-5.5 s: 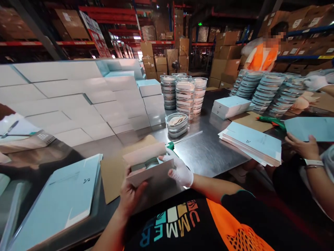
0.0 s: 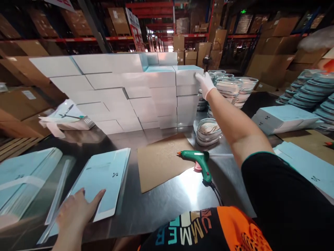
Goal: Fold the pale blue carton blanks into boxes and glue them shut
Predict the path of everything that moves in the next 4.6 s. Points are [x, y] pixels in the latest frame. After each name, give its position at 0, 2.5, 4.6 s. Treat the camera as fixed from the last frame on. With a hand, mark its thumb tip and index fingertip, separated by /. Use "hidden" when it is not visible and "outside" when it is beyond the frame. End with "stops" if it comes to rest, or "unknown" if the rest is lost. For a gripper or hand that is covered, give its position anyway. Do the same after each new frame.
green hot glue gun: [195, 158] [195, 158] [187, 166]
pale blue carton: [99, 183] [197, 205] [187, 245]
left hand: [109, 186]/[91, 186] [178, 187]/[146, 161] [178, 199]/[164, 180]
right hand: [197, 71]/[199, 70] [220, 227]/[193, 164] [195, 205]/[199, 208]

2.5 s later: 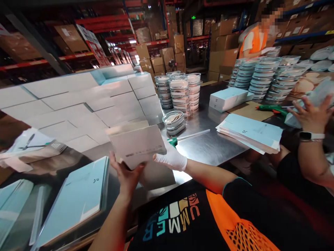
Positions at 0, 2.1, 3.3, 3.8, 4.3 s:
green hot glue gun: [173, 142] [155, 150] [157, 143] [163, 144] [168, 145]
pale blue carton: [142, 155] [136, 161] [130, 162] [131, 161] [140, 165]
left hand: [144, 161]/[114, 151] [132, 158]/[124, 154] [124, 155]/[119, 150] [130, 158]/[122, 152] [119, 157]/[120, 151]
right hand: [153, 159]/[146, 138] [149, 161]/[153, 163] [150, 156]/[154, 156] unknown

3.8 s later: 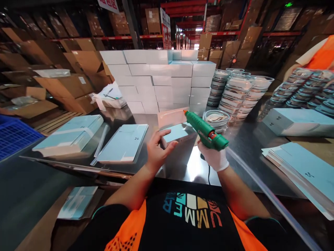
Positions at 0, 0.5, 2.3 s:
pale blue carton: [175, 143] [179, 150] [177, 127]
lidded glass food container: [216, 118] [216, 118] [227, 120]
left hand: [176, 140]/[170, 132] [169, 135]/[167, 129] [167, 139]/[165, 135]

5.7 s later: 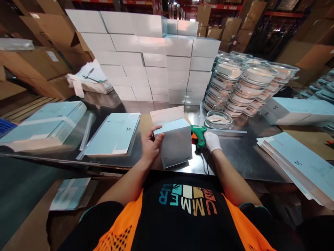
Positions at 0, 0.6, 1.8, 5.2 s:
green hot glue gun: hidden [187, 126] [187, 126] [229, 129]
pale blue carton: [174, 141] [177, 143] [182, 122] [179, 27]
pale blue carton: [113, 134] [113, 134] [113, 134] [170, 139]
left hand: [164, 133]/[161, 128] [169, 139]/[161, 130] [150, 133]/[138, 109] [160, 132]/[156, 123]

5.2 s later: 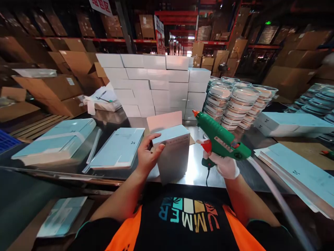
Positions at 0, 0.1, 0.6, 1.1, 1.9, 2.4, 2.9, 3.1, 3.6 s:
green hot glue gun: [219, 138] [217, 137] [208, 135] [200, 146] [212, 143] stops
pale blue carton: [171, 150] [174, 145] [178, 145] [183, 149] [191, 155] [182, 160] [167, 126] [182, 140] [182, 150]
lidded glass food container: [217, 133] [217, 133] [217, 133] [217, 133] [217, 133] [217, 133] [219, 133] [230, 121] [183, 143]
left hand: [163, 143]/[159, 135] [172, 145]/[167, 137] [177, 147]/[171, 138] unknown

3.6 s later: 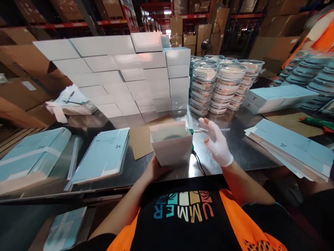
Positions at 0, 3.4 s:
left hand: [172, 169]/[163, 153] [157, 149]/[156, 142]
right hand: [202, 141]/[200, 120] [172, 133]/[170, 127]

